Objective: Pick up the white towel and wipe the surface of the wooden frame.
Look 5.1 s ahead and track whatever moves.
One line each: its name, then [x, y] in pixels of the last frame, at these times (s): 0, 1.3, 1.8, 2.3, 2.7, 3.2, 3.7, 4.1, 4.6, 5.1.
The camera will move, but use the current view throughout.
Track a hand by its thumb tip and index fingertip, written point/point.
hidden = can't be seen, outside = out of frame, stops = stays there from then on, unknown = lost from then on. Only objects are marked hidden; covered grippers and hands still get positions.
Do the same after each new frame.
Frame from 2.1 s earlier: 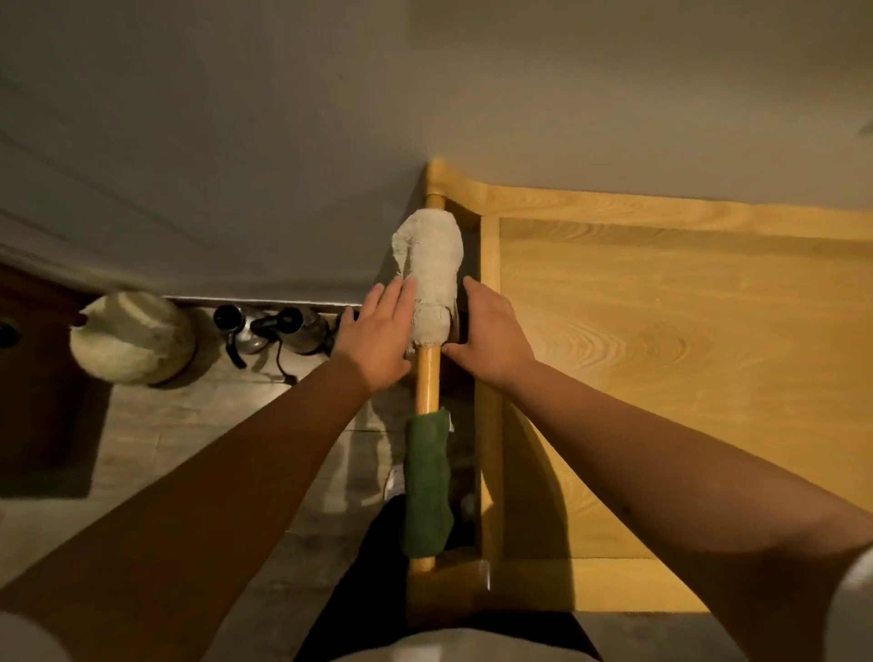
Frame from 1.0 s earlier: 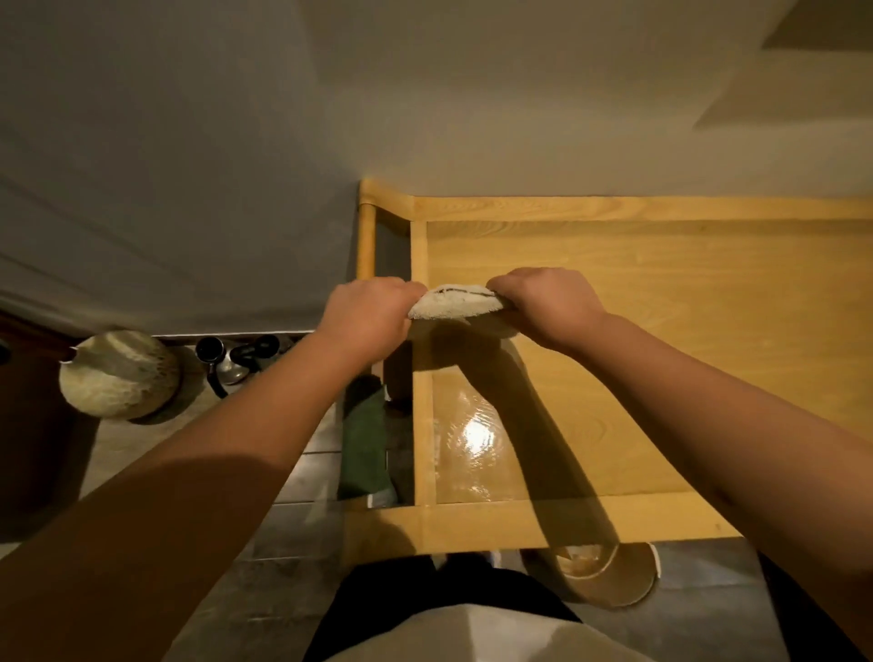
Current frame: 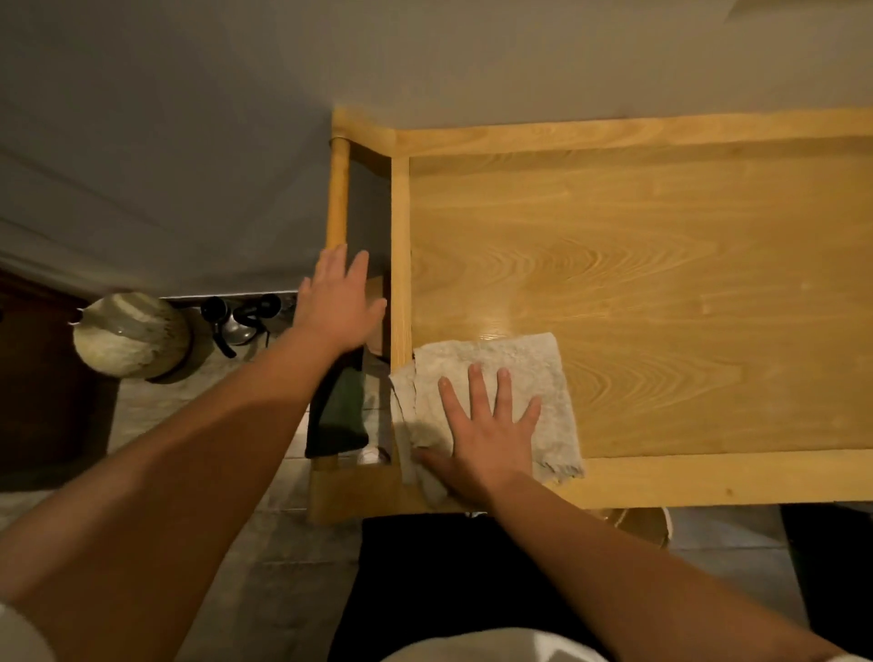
white towel: [488, 408] [453, 230] [532, 447] [571, 387] [542, 189] [553, 216] [639, 441] [649, 324] [618, 166] [663, 259]
left hand: [381, 300]/[360, 250] [380, 254]/[358, 219] [409, 252]/[372, 218] [493, 292]/[472, 251] [489, 291]/[468, 246] [491, 294]/[472, 252] [553, 277]/[529, 240] [563, 283]/[549, 246] [559, 285]/[547, 244] [566, 282]/[551, 243]
right hand: [412, 443]/[446, 374] [405, 252]/[413, 208] [487, 520]/[483, 435] [520, 425]/[532, 360] [500, 200]/[515, 162] [518, 236]/[525, 198] [600, 496]/[607, 429] [597, 343]/[616, 289] [577, 169]/[590, 137] [624, 281]/[634, 239]

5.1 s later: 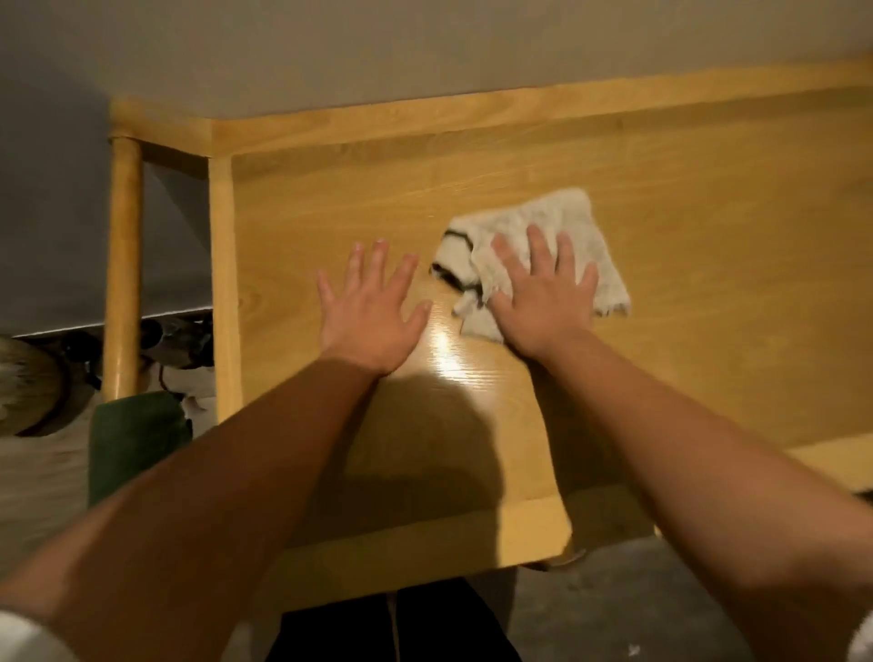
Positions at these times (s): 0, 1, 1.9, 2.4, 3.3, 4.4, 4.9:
white towel: [532, 262] [595, 247] [624, 237] [727, 437] [646, 115] [798, 420] [782, 262]
left hand: [427, 300]/[409, 252] [516, 311]/[493, 260] [519, 305]/[495, 249] [617, 282]/[584, 239] [627, 270]/[594, 229] [725, 278]/[701, 226] [711, 275]/[697, 239]
right hand: [493, 292]/[502, 240] [539, 263]/[565, 208] [587, 264]/[591, 211] [694, 504]/[681, 421] [603, 114]/[621, 77] [748, 452]/[759, 395] [733, 283]/[732, 232]

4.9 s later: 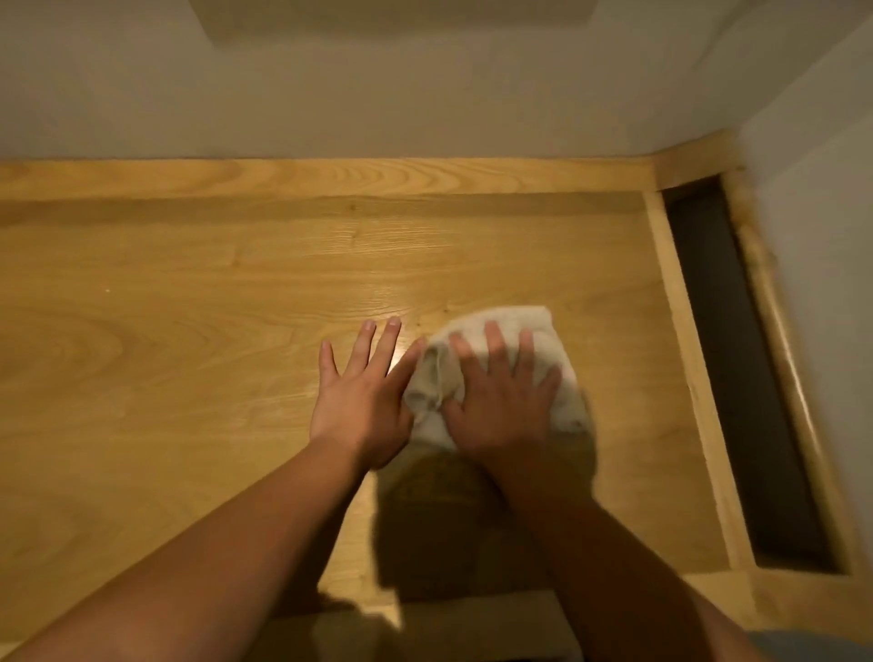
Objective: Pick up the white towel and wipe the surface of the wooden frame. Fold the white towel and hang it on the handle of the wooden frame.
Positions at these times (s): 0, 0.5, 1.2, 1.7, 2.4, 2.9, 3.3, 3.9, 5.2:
white towel: [499, 381] [478, 198] [601, 507] [622, 447] [586, 196] [650, 409] [675, 569] [673, 565] [364, 657]
left hand: [413, 387]/[418, 343] [426, 391]/[414, 336] [446, 363]/[419, 332] [546, 361]/[521, 308] [546, 363]/[519, 309] [549, 363]/[523, 308] [547, 362]/[521, 308] [543, 528]/[523, 448] outside/[303, 619]
right hand: [443, 397]/[458, 339] [435, 197]/[458, 158] [547, 547]/[570, 471] [569, 457]/[595, 396] [551, 197]/[574, 159] [610, 431]/[631, 376] [618, 599]/[643, 524] [619, 606]/[641, 529] [411, 646]/[485, 573]

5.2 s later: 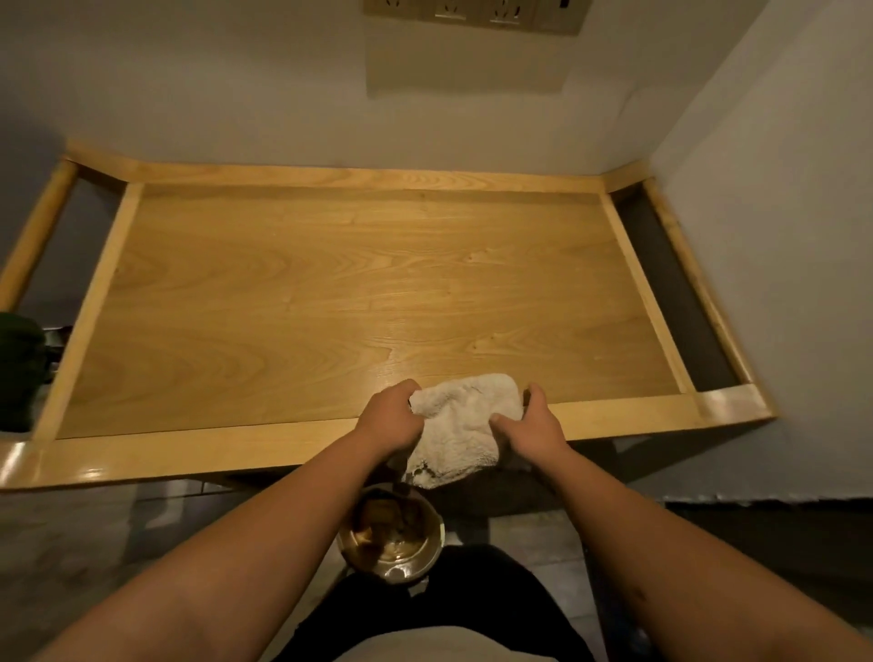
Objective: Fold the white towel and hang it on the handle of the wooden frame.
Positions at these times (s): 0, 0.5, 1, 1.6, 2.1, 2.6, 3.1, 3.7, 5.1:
white towel: [461, 426] [441, 445] [451, 482] [415, 445] [264, 518] outside outside outside [31, 243]
left hand: [413, 419]/[422, 401] [376, 462]/[398, 411] [397, 529]/[407, 523] [344, 476]/[348, 458] [168, 539]/[158, 522] outside outside outside [3, 225]/[16, 212]
right hand: [491, 414]/[530, 384] [485, 454]/[477, 433] [495, 468]/[481, 438] [469, 407]/[462, 394] [326, 431]/[313, 422] [13, 532]/outside outside outside [45, 216]/[93, 207]

